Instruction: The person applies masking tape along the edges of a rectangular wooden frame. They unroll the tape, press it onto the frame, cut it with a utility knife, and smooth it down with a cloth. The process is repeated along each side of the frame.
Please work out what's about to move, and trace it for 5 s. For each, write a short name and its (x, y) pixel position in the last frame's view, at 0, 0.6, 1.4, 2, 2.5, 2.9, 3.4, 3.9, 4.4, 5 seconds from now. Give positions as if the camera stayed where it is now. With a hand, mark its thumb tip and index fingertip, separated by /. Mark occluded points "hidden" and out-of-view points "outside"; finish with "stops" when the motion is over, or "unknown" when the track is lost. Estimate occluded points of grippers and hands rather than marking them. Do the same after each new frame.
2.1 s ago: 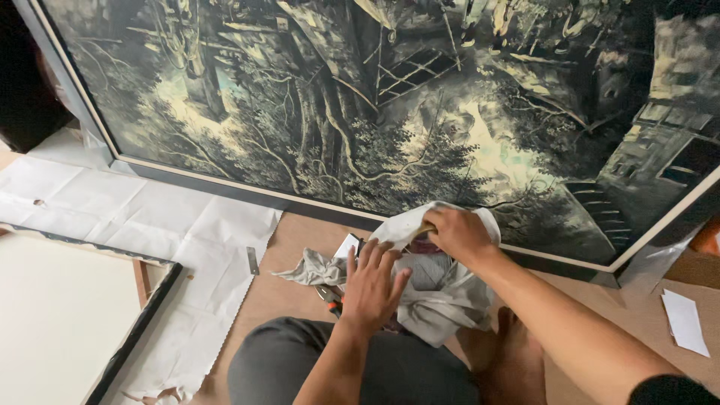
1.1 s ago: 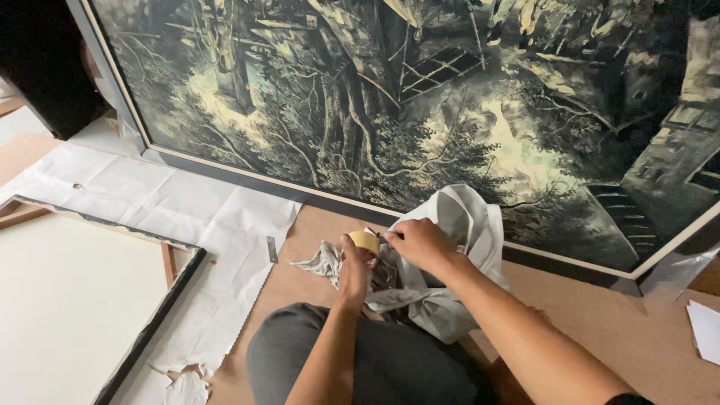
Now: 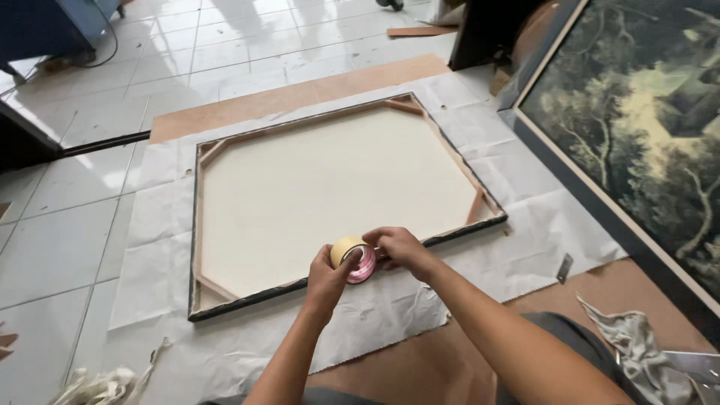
roll of tan masking tape: (353, 259) (311, 252) (341, 274) (334, 272) (344, 280) (344, 280) (348, 293) (353, 306) (354, 304) (352, 297)
left hand: (360, 251)/(347, 255) (321, 260)/(304, 263) (337, 274)/(347, 272) (305, 253)/(339, 266) (296, 254)/(342, 261) (295, 254)/(344, 261) (309, 259)/(357, 270) (327, 276)/(354, 281) (324, 272)/(363, 286) (312, 263)/(360, 279)
right hand: (378, 247)/(364, 238) (352, 258)/(343, 255) (336, 262)/(334, 243) (345, 246)/(336, 256) (346, 251)/(353, 260) (344, 252)/(351, 258) (328, 253)/(327, 240) (314, 281)/(318, 277) (321, 262)/(321, 276) (346, 229)/(363, 257)

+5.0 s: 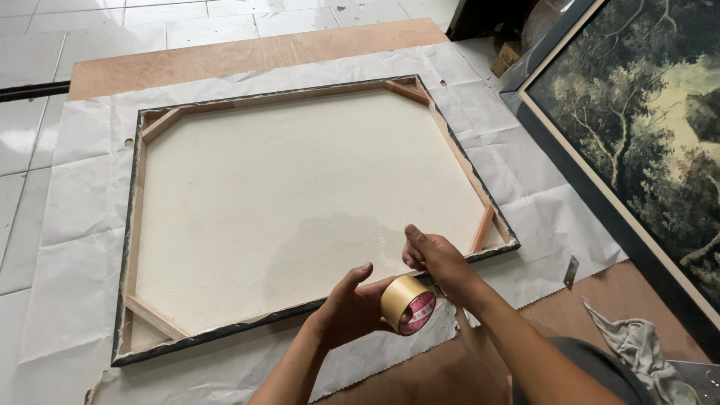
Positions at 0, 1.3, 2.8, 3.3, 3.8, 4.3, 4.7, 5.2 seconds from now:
roll of tan masking tape: (408, 305) (395, 274) (364, 271) (345, 275) (338, 280) stops
left hand: (372, 266)/(424, 287) (373, 254)/(409, 277) (379, 293)/(371, 258) (371, 288)/(359, 272) (366, 271)/(345, 293) (371, 264)/(341, 293) stops
right hand: (407, 225)/(425, 259) (404, 248)/(406, 263) (530, 219)/(528, 226) (518, 226)/(520, 233) (515, 231)/(517, 235) (512, 228)/(515, 233) (514, 236)/(518, 224) (510, 230)/(527, 232)

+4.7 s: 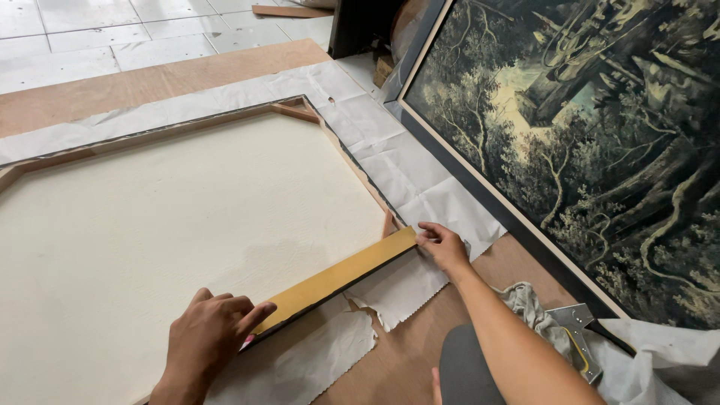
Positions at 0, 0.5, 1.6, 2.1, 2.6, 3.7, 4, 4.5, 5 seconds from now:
roll of tan masking tape: (241, 328) (240, 329) (240, 330) (244, 329) (246, 332) (242, 310) stops
grey cloth rag: (525, 307) (525, 307) (525, 307) (525, 307) (525, 307) (487, 265) (473, 268) (473, 282) (477, 288)
metal utility knife blade: (467, 250) hidden (472, 240) (463, 249) (469, 267) stops
left hand: (272, 305)/(248, 343) (272, 306)/(249, 339) (269, 303)/(248, 339) (267, 304)/(246, 342) (273, 301)/(250, 345) (426, 304)/(426, 305) (426, 312)/(422, 316) stops
right hand: (416, 238)/(418, 225) (412, 233)/(428, 231) (461, 247)/(472, 238) (458, 257)/(463, 258) (498, 284)/(497, 269) (455, 251)/(465, 237) (451, 268)/(456, 265) (466, 272)/(456, 269) (449, 277)/(447, 272)

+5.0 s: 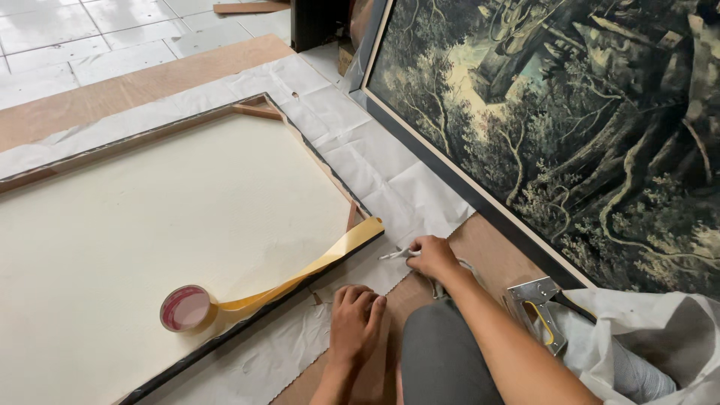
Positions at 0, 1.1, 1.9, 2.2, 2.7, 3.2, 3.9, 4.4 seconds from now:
grey cloth rag: (425, 270) (414, 267) (435, 274) (415, 272) (414, 279) stops
left hand: (382, 298)/(382, 303) (370, 269)/(375, 264) (369, 259)/(382, 254) (374, 262)/(387, 256) (348, 253)/(370, 253) (320, 260)/(357, 258) (351, 256)/(354, 259) (369, 250)/(376, 257)
right hand: (411, 261)/(410, 257) (390, 259)/(395, 260) (409, 235)/(412, 229) (400, 235)/(396, 240) (396, 257)/(396, 257) (392, 262)/(395, 263) (387, 270)/(392, 269) (391, 244)/(390, 250)

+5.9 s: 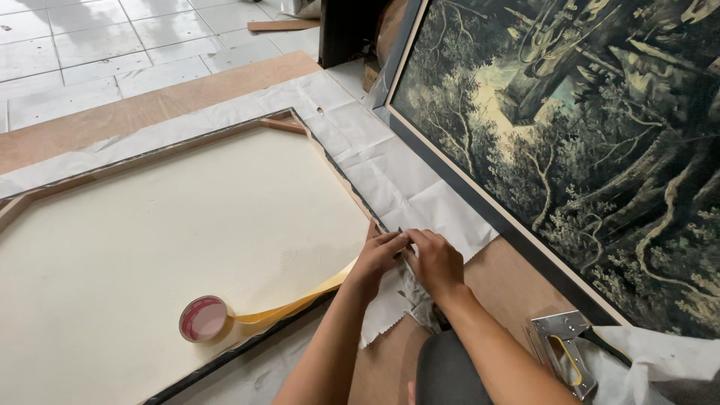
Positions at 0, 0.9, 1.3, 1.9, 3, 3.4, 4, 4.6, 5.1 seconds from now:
roll of tan masking tape: (206, 321) (206, 321) (206, 321) (206, 321) (206, 321) (213, 318) (222, 315) (165, 354) (152, 374)
grey cloth rag: (420, 301) (420, 301) (420, 301) (420, 301) (420, 301) (420, 301) (420, 301) (420, 301) (404, 320)
left hand: (414, 224)/(403, 226) (390, 258)/(386, 240) (392, 259)/(385, 239) (390, 265)/(387, 238) (389, 262)/(383, 230) (242, 265)/(216, 240) (219, 308)/(219, 303) (210, 357)/(177, 341) (212, 339)/(169, 376)
right hand: (403, 247)/(406, 244) (398, 240)/(397, 238) (405, 251)/(404, 252) (411, 240)/(413, 239) (418, 258)/(429, 261) (418, 257)/(438, 259) (365, 263)/(366, 266) (365, 251)/(370, 258) (400, 283)/(400, 276)

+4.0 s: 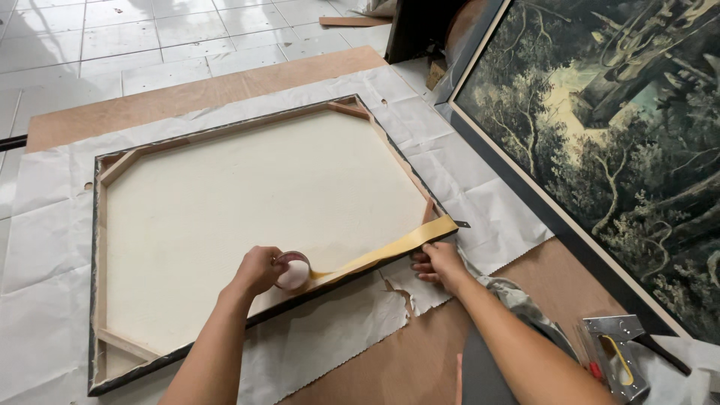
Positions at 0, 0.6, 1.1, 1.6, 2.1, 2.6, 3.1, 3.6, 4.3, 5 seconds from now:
roll of tan masking tape: (292, 271) (264, 286) (257, 299) (262, 291) (264, 291) (266, 289) stops
grey cloth rag: (506, 297) (506, 297) (465, 295) (454, 281) (454, 286) (460, 289) (439, 291) (436, 274) (444, 277) (445, 276)
left hand: (286, 267)/(286, 263) (290, 300)/(265, 281) (295, 283)/(258, 308) (297, 274)/(274, 304) (296, 272)/(274, 303) (296, 272)/(267, 307) (294, 271)/(269, 309) stops
right hand: (422, 245)/(420, 249) (423, 234)/(427, 241) (454, 269)/(454, 262) (410, 252)/(406, 238) (397, 260)/(387, 253) (427, 255)/(396, 241) (441, 253)/(419, 228) (431, 232)/(425, 214) (437, 223)/(439, 221) (448, 247)/(448, 224)

